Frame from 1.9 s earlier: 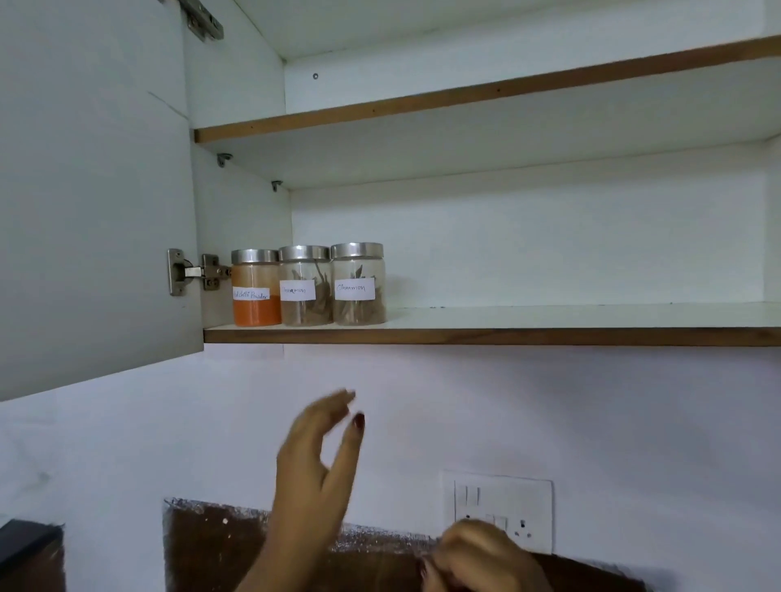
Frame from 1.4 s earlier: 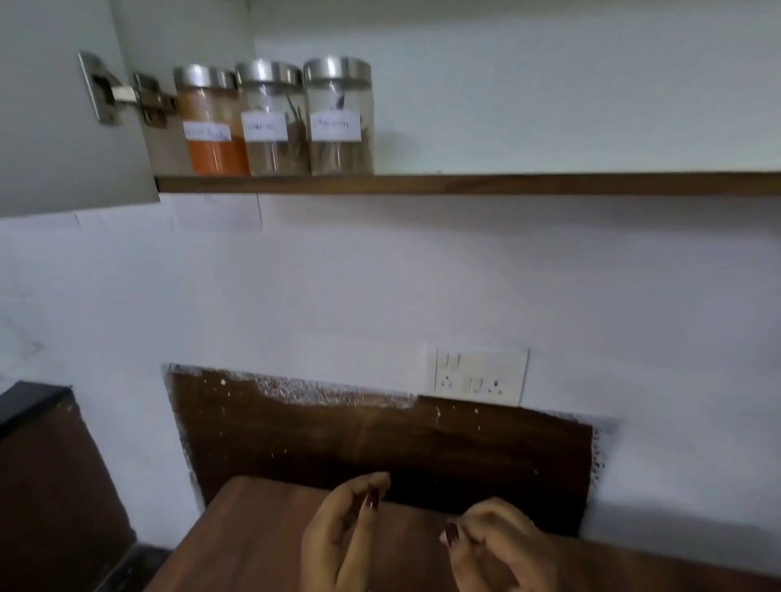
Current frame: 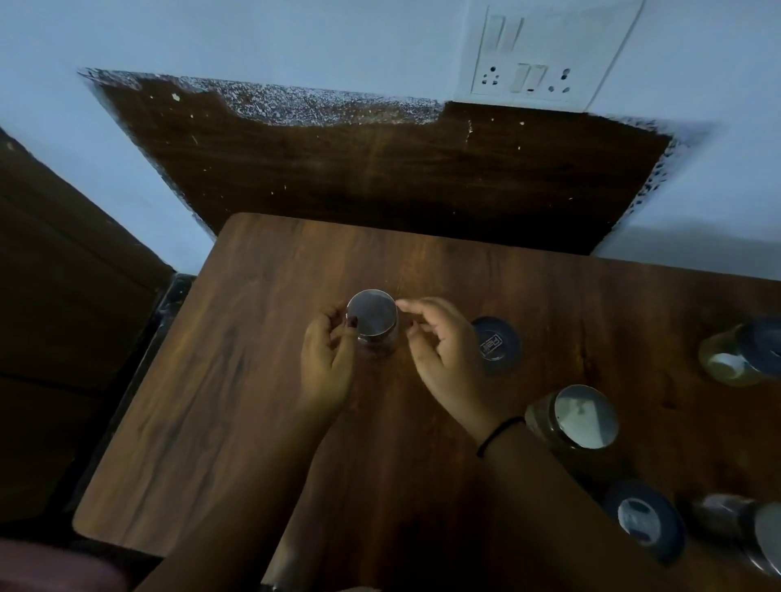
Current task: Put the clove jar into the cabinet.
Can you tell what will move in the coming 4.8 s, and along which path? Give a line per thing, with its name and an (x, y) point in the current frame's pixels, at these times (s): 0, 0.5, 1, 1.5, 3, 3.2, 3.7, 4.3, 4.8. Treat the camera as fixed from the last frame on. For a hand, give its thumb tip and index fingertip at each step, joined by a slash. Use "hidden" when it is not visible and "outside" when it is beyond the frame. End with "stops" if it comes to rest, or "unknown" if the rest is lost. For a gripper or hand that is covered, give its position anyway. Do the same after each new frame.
clove jar with steel lid: (373, 321) (367, 318) (382, 323) (404, 342) (413, 332) (422, 308) (469, 298) (435, 288) (424, 259)
left hand: (346, 323)/(347, 308) (337, 312)/(359, 307) (348, 314)/(369, 316) (357, 327)/(390, 341) (397, 355)/(447, 340) (306, 284)/(363, 284) (445, 281)/(454, 270) (414, 256)/(485, 283) (353, 230)/(429, 234)
right hand: (410, 321)/(400, 299) (358, 339)/(382, 281) (367, 338)/(391, 282) (409, 329)/(427, 274) (433, 401)/(414, 294) (437, 371)/(431, 261) (470, 318)/(498, 257) (507, 291)/(468, 277) (460, 320)/(432, 253)

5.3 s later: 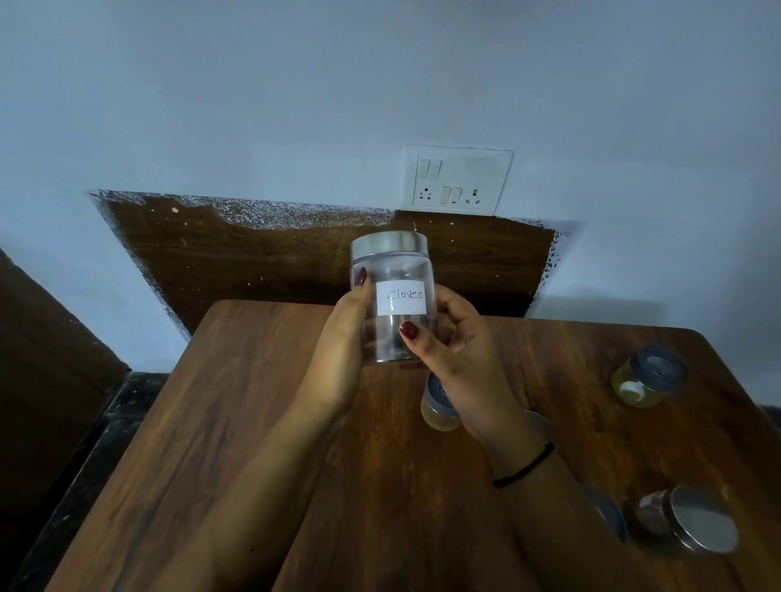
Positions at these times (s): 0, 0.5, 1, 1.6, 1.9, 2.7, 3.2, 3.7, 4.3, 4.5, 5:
clove jar with steel lid: (394, 297) (395, 296) (402, 263) (431, 149) (430, 48) outside outside outside outside outside outside
left hand: (368, 271)/(406, 277) (363, 266)/(400, 271) (378, 264)/(385, 252) (406, 183)/(387, 139) (403, 89)/(383, 29) outside outside outside outside outside outside
right hand: (409, 318)/(409, 284) (416, 325)/(411, 296) (418, 292)/(419, 258) (442, 203)/(452, 147) (446, 112)/(458, 39) outside outside outside outside outside outside

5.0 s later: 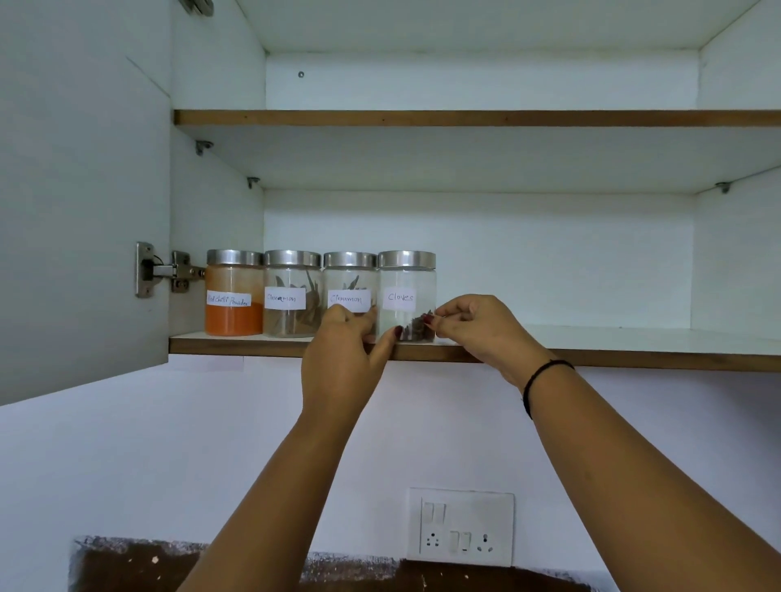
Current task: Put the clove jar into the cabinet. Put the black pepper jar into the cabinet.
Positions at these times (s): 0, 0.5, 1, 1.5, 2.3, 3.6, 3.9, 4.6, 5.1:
left hand: (391, 325)/(375, 306) (386, 322)/(374, 297) (390, 320)/(377, 296) (382, 328)/(375, 317) (376, 327)/(376, 328) outside outside outside unknown
right hand: (427, 318)/(433, 315) (421, 312)/(431, 315) (418, 312)/(436, 301) (421, 324)/(449, 311) (441, 321)/(451, 316) outside outside outside outside

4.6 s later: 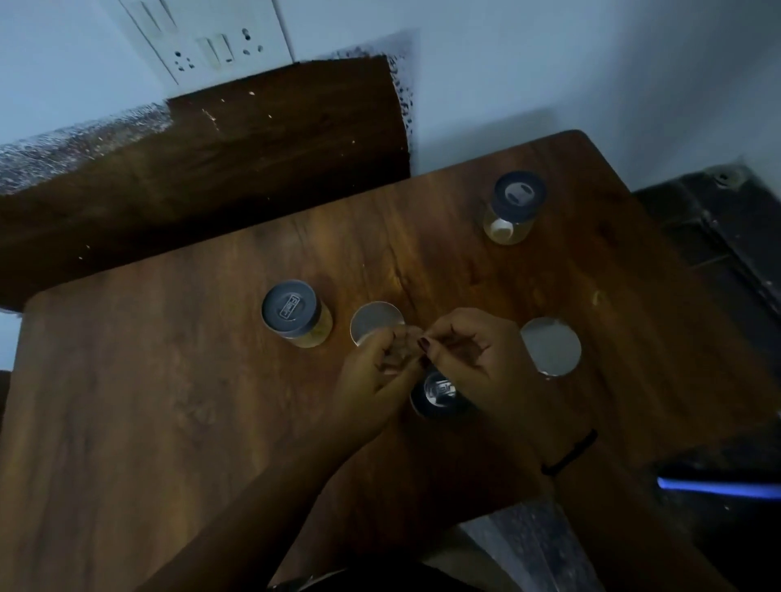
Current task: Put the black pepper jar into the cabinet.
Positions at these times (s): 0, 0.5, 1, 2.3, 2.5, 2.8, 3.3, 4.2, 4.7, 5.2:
black pepper jar with grey lid: (439, 393) (445, 395) (421, 357) (99, 287) (47, 280) outside outside outside outside outside
left hand: (425, 355)/(428, 341) (460, 434)/(428, 356) (434, 391)/(406, 321) (85, 266)/(107, 193) (20, 218)/(49, 175) outside/(50, 189) outside outside outside outside
right hand: (430, 338)/(424, 338) (439, 387)/(434, 354) (460, 336)/(451, 314) (149, 346)/(191, 261) (76, 331)/(151, 245) (17, 290)/(105, 207) outside outside outside outside

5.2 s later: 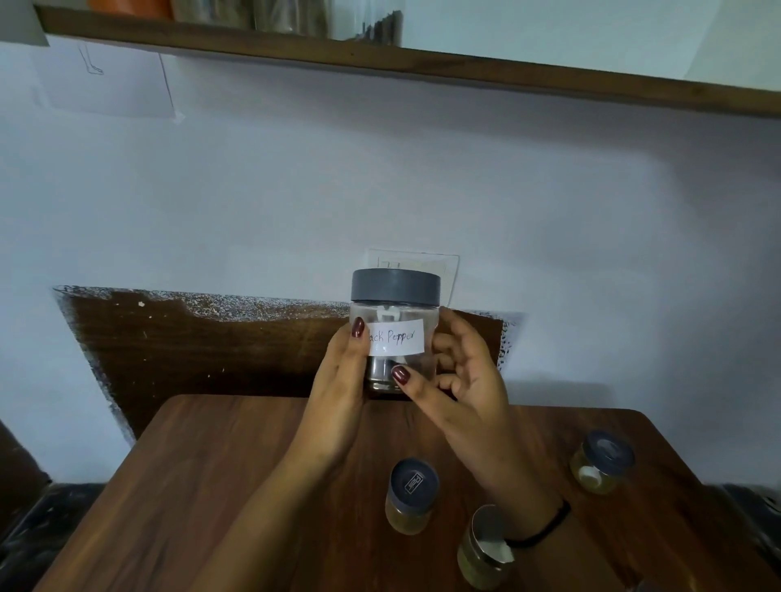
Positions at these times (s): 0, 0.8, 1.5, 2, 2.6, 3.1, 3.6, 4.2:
black pepper jar with grey lid: (394, 332) (470, 154) outside outside outside outside outside outside
left hand: (368, 316)/(393, 314) (457, 202)/(421, 147) (487, 13)/outside (461, 23)/outside (454, 19)/outside (445, 21)/outside (443, 24)/outside (437, 32)/(422, 0)
right hand: (397, 376)/(435, 310) (483, 203)/(510, 142) (510, 25)/outside (489, 11)/outside (481, 10)/(497, 11) (478, 14)/(488, 18) (470, 8)/(487, 11) (465, 22)/(479, 13)

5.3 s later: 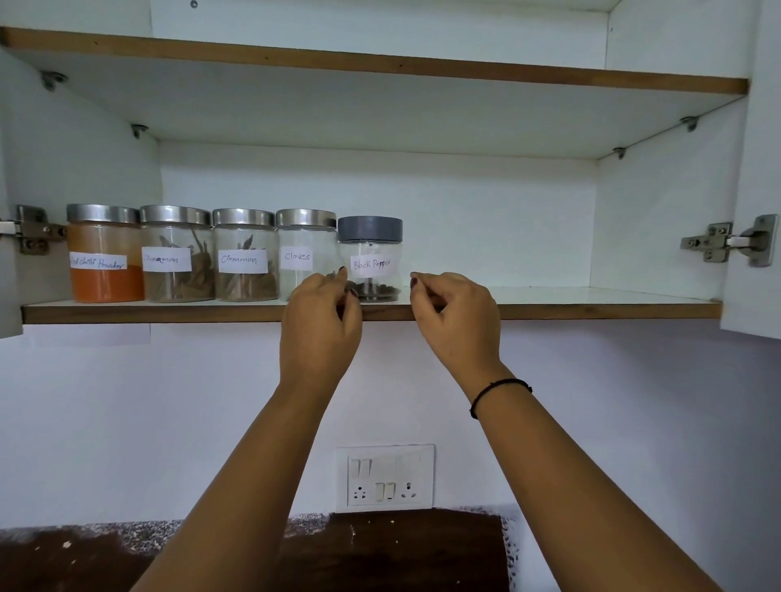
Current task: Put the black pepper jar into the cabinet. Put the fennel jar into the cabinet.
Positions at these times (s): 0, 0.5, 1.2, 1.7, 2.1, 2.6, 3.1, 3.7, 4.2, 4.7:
left hand: (346, 290)/(346, 266) (370, 355)/(386, 339) outside outside outside outside outside outside outside outside
right hand: (419, 282)/(409, 286) (436, 366)/(427, 384) outside outside outside outside outside outside outside outside

